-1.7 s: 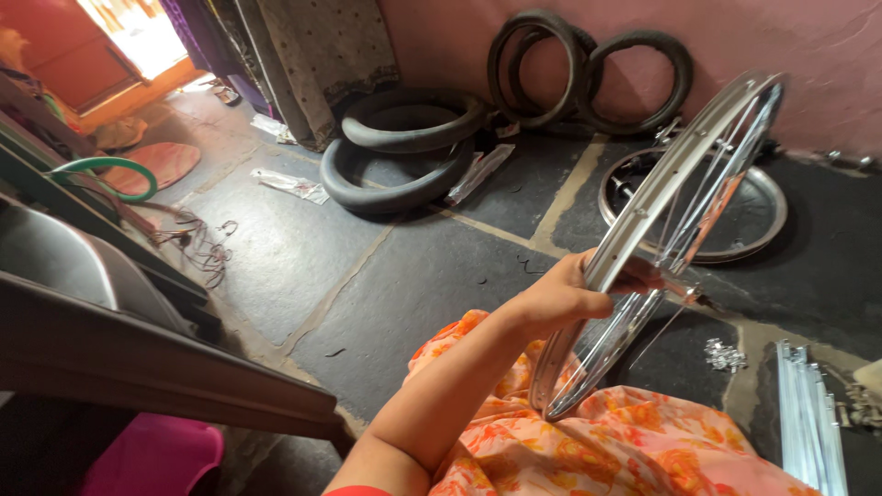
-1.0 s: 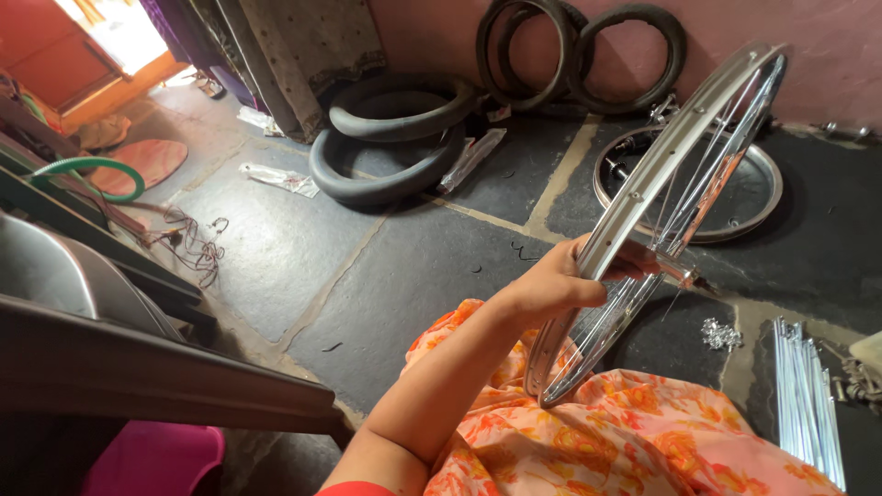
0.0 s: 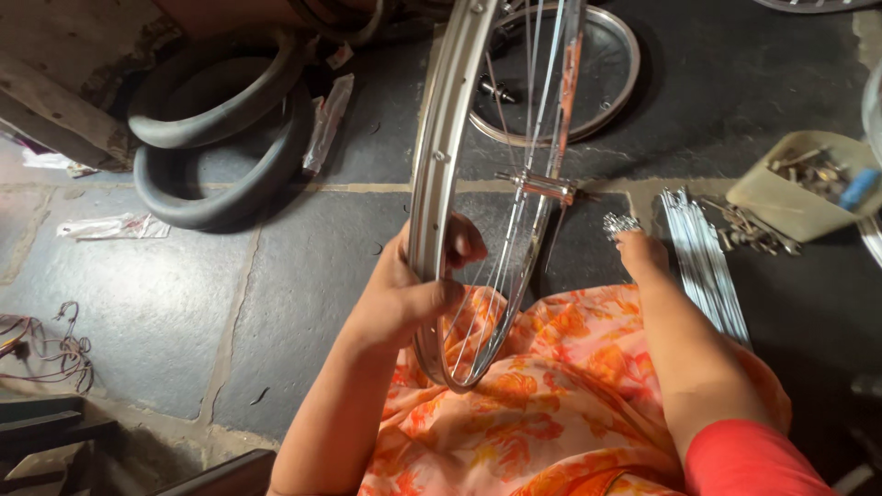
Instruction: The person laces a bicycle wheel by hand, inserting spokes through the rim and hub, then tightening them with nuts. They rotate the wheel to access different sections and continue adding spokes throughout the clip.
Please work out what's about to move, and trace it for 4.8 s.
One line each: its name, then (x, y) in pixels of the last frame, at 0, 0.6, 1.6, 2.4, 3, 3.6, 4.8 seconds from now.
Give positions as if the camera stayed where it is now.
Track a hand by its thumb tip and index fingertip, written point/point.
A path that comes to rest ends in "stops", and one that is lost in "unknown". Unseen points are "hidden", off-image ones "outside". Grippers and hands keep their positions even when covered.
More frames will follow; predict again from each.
partly laced silver bicycle wheel: (496, 172) (488, 165) (555, 191) (568, 181) (568, 208) (561, 222) (552, 220)
small silver spoke nut: hidden hidden hidden hidden (650, 307) (610, 293) (603, 299)
left hand: (455, 296)/(461, 246) (453, 287)/(461, 237) (603, 288)/(636, 255) (593, 272)/(605, 269) (595, 265)/(608, 261) stops
right hand: (612, 237)/(611, 230) (621, 218)/(628, 218) (574, 372)/(567, 368) (573, 406)/(568, 402) (672, 337)/(673, 320) (618, 303)/(616, 295) (607, 310)/(610, 299)

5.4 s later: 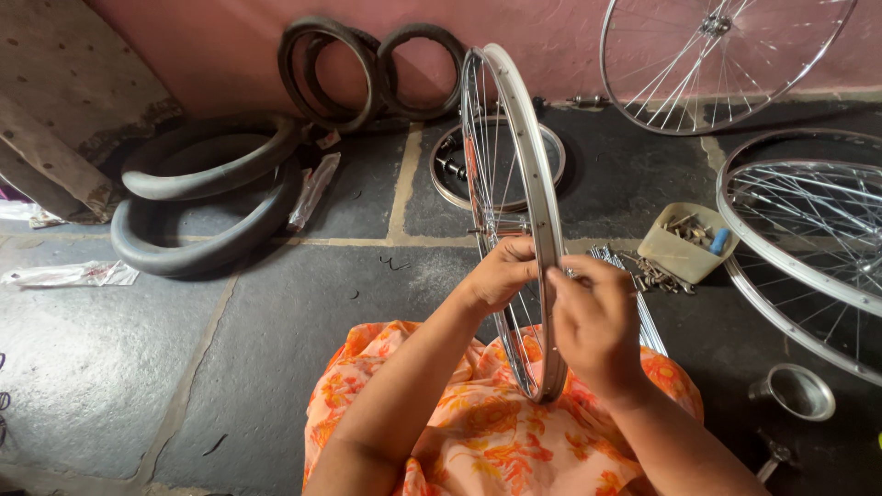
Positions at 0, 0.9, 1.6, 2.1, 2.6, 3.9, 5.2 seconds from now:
partly laced silver bicycle wheel: (511, 223) (505, 221) (505, 221) (501, 220) (503, 218) (472, 210) (452, 202)
left hand: (546, 267)/(558, 261) (534, 270)/(545, 267) (531, 269)/(540, 267) (528, 267)/(539, 270) (531, 269)/(542, 268) (496, 278)/(468, 216) (400, 302)/(402, 232)
right hand: (565, 289)/(558, 270) (552, 365)/(566, 330) (550, 370)/(566, 333) (551, 370)/(564, 334) (554, 369)/(565, 335) (525, 349)/(529, 314) (633, 341)/(656, 336)

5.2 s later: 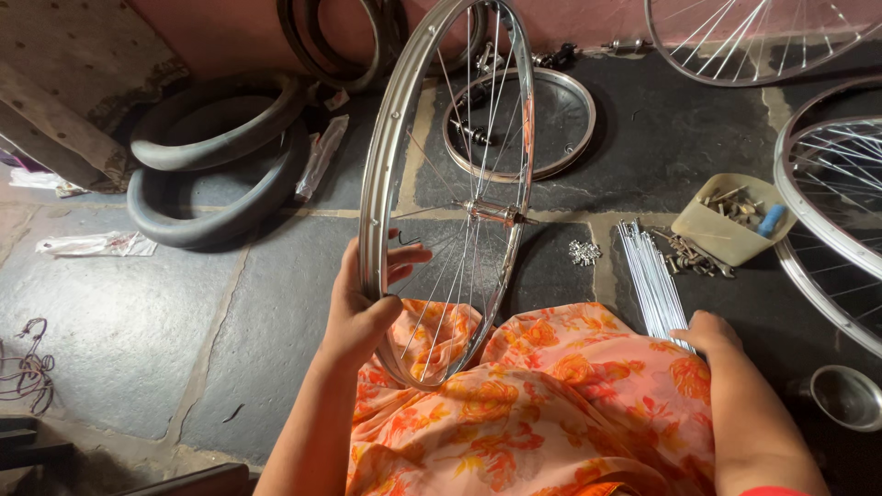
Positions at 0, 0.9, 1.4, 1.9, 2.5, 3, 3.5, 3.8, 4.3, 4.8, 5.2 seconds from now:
partly laced silver bicycle wheel: (448, 193) (431, 189) (430, 186) (429, 187) (440, 191) (471, 196) (473, 203) (468, 204) (459, 199) (449, 199) (448, 199)
thin steel spoke: hidden (703, 237) (555, 226) (550, 226) (528, 230) (510, 214) (498, 222) (478, 218) (420, 193) (421, 156) (444, 148)
left hand: (389, 306)/(390, 229) (348, 289)/(346, 213) (314, 265)/(316, 196) (318, 269)/(320, 202) (334, 285)/(337, 217) (397, 342)/(389, 291) (445, 219)/(453, 212) (444, 188)/(455, 192) (374, 152)/(377, 142) (432, 110)/(392, 130) (438, 99)/(441, 88)
right hand: (658, 329)/(685, 323) (662, 233)/(682, 234) (568, 229)/(580, 232) (565, 230)/(576, 233) (546, 223)/(554, 226) (525, 212)/(533, 210) (522, 219)/(524, 210) (516, 228)/(518, 213) (511, 226)/(512, 210) (500, 229)/(501, 209) (499, 232)/(500, 211)

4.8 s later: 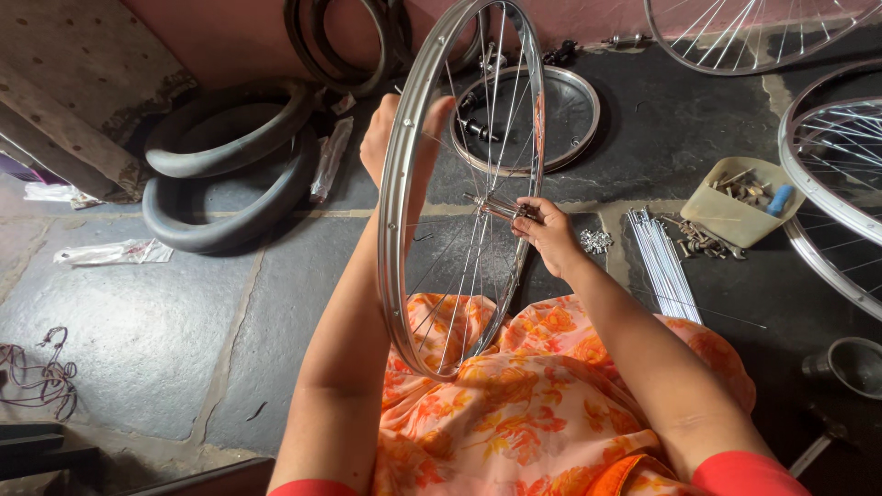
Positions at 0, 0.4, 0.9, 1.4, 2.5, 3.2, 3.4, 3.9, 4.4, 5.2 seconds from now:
partly laced silver bicycle wheel: (463, 189) (462, 189) (471, 180) (458, 183) (438, 179) (448, 169) (441, 179) (438, 174) (452, 175) (509, 186)
thin steel spoke: (440, 143) (462, 135) (443, 152) (432, 178) hidden hidden hidden hidden hidden hidden
left hand: (450, 98)/(411, 120) (456, 88)/(457, 77) (428, 137)/(436, 128) (369, 149)/(416, 168) (405, 288)/(413, 239) (406, 259)/(423, 210) (407, 270)/(426, 221) (404, 272)/(420, 223) (413, 274)/(435, 221) (547, 223)/(538, 190)
right hand: (514, 216)/(514, 196) (513, 218)/(513, 199) (516, 201)/(513, 188) (510, 202)/(508, 180) (596, 261)/(594, 248) (591, 241)/(595, 242) (604, 248)/(599, 240) (580, 249)/(581, 249) (580, 240)/(588, 245) (516, 347)/(518, 337)

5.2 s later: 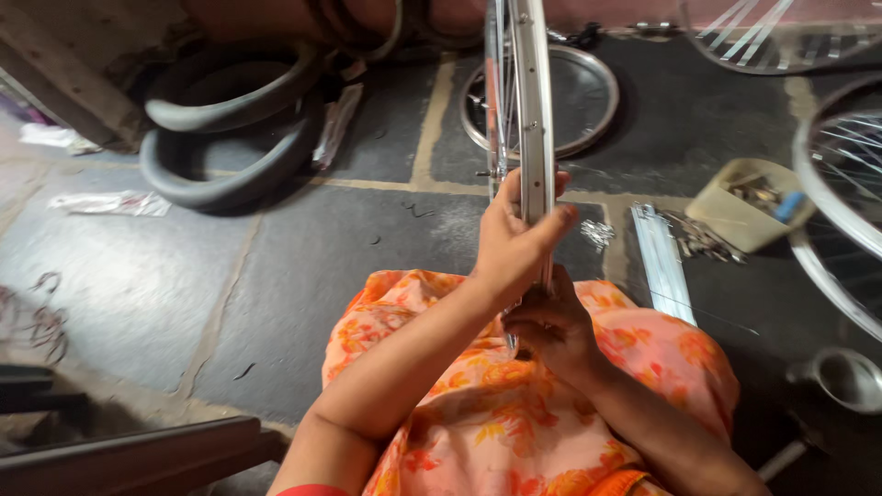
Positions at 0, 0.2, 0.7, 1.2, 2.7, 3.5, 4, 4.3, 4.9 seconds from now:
left hand: (553, 208)/(548, 173) (532, 206)/(560, 192) (573, 241)/(576, 243) (565, 233)/(569, 234) (563, 230)/(575, 216) (554, 223)/(571, 223) (549, 224)/(568, 224) (551, 231)/(563, 222) (554, 225)/(568, 215)
right hand: (508, 330)/(512, 321) (527, 333)/(529, 326) (548, 360)/(546, 353) (616, 327)/(614, 317) (578, 247)/(569, 233) (574, 312)/(590, 279) (569, 314)/(579, 281) stops

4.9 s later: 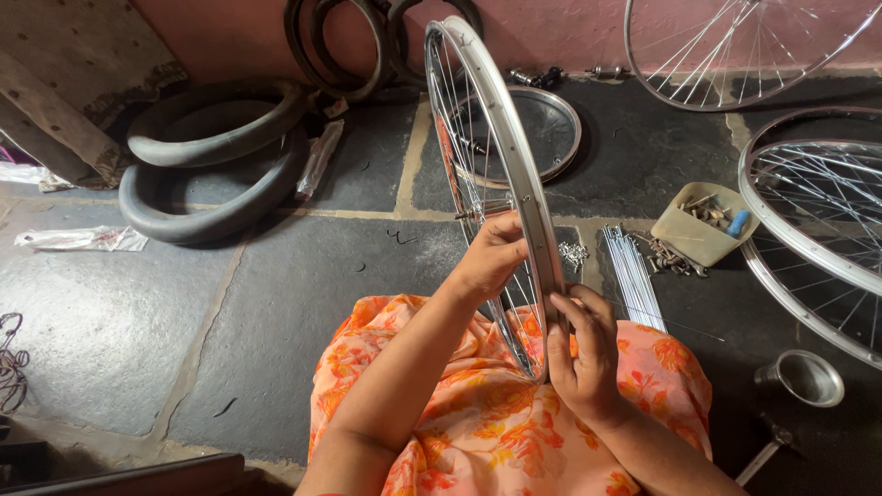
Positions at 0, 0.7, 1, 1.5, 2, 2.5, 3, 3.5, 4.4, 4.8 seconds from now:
partly laced silver bicycle wheel: (496, 200) (497, 199) (499, 198) (500, 202) (492, 208) (496, 211) (499, 209) (499, 209) (438, 182) (450, 174)
left hand: (534, 241)/(546, 231) (526, 222)/(545, 217) (538, 239)/(530, 191) (549, 243)/(535, 194) (542, 251)/(523, 195) (541, 270)/(528, 211) (542, 272)/(534, 212) (539, 273)/(533, 214) (407, 229)/(400, 171) (401, 257)/(399, 193)
right hand: (556, 326)/(557, 296) (558, 327)/(557, 296) (559, 326)/(560, 296) (570, 224)/(568, 212) (530, 207)/(527, 200) (499, 52)/(490, 51) (476, 41)/(472, 42) (490, 59)/(493, 62) (634, 298)/(644, 285) (642, 323)/(662, 315)

